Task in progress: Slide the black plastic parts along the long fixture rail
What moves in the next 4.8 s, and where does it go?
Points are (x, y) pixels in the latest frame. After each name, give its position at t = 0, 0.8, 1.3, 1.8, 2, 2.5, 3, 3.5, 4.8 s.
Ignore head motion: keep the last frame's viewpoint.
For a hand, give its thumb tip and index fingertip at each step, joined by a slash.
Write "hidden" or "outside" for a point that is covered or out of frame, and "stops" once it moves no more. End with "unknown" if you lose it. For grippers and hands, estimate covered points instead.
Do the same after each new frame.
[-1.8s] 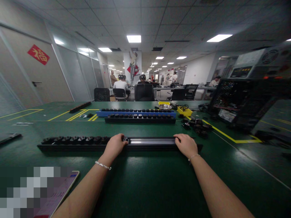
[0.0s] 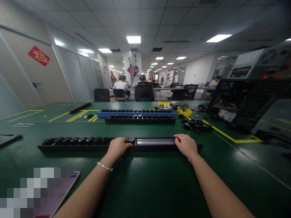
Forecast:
black plastic part: (132, 140) (136, 141) (140, 141) (143, 141) (144, 141) (146, 140) (147, 140) (148, 140) (156, 139)
left hand: (131, 144)/(129, 142) (133, 146)/(133, 140) (136, 146)/(136, 140) (139, 148)/(140, 142) (139, 149)/(141, 142) (140, 151)/(142, 143) (141, 152)/(143, 143) (141, 154)/(145, 143) (139, 155)/(144, 141)

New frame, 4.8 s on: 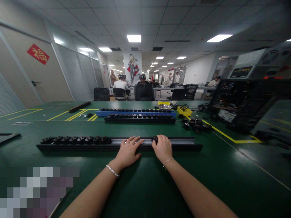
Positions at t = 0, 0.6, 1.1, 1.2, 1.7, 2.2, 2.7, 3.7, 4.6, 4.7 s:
black plastic part: (156, 139) (159, 139) (161, 139) (161, 139) (164, 139) (169, 139) (170, 138) (178, 138) (185, 138) (186, 138)
right hand: (155, 141)/(155, 138) (158, 140)/(158, 139) (159, 139)/(161, 139) (159, 139)/(161, 140) (162, 139)/(165, 141) (166, 139)/(168, 140) (167, 139)/(170, 140) (175, 138)/(179, 138) (182, 137)/(186, 138) (181, 137)/(186, 138)

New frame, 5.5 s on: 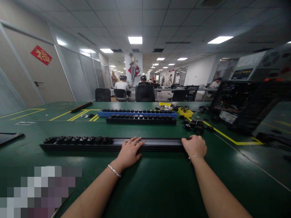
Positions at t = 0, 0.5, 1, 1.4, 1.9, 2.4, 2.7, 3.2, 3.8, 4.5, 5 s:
black plastic part: (189, 139) (192, 139) (196, 139) (198, 139) (206, 140) (218, 144) (217, 145) stops
black plastic part: (108, 140) (108, 140) (108, 140) (108, 140) (108, 140) (108, 140) (108, 140) hidden hidden (114, 140) (118, 140)
right hand: (185, 138)/(189, 139) (186, 138)/(191, 138) (192, 138)/(196, 138) (194, 138)/(198, 138) (202, 139)/(207, 138) (215, 144)/(217, 141) (214, 138)/(219, 136) (183, 139)/(179, 139) stops

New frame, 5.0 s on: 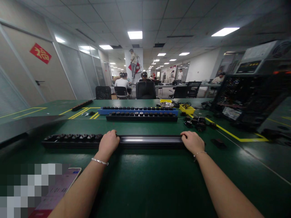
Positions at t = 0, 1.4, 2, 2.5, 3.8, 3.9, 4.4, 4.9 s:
black plastic part: (117, 137) (126, 136) (130, 138) (132, 138) (136, 138) (136, 138) (138, 138) (139, 138)
left hand: (117, 137)/(116, 133) (128, 137)/(125, 133) (129, 140)/(127, 137) (130, 140)/(130, 137) (133, 140)/(133, 138) (133, 140)/(134, 138) (134, 141)/(135, 138) (136, 143)/(137, 139)

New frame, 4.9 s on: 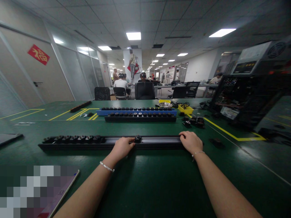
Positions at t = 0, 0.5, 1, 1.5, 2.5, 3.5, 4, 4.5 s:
black plastic part: (138, 139) (139, 139) (140, 139) (140, 139) (145, 138) (147, 138) (149, 138) (151, 138)
right hand: (182, 136)/(179, 136) (182, 135)/(179, 136) (182, 135)/(179, 136) (179, 134)/(176, 134) (143, 140)/(145, 136) (146, 139)/(147, 137) (148, 138)/(149, 137) (150, 138)/(150, 136)

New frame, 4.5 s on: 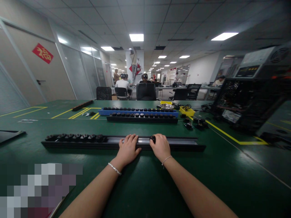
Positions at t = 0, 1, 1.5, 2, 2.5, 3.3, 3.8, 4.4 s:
black plastic part: (153, 139) (157, 138) (159, 138) (160, 139) (163, 138) (167, 138) (170, 138) (171, 139)
right hand: (152, 139)/(152, 137) (156, 139)/(156, 137) (158, 140)/(158, 138) (159, 139)/(161, 140) (161, 139)/(164, 139) (165, 139)/(167, 139) (168, 139)/(170, 140) (169, 139)/(171, 140)

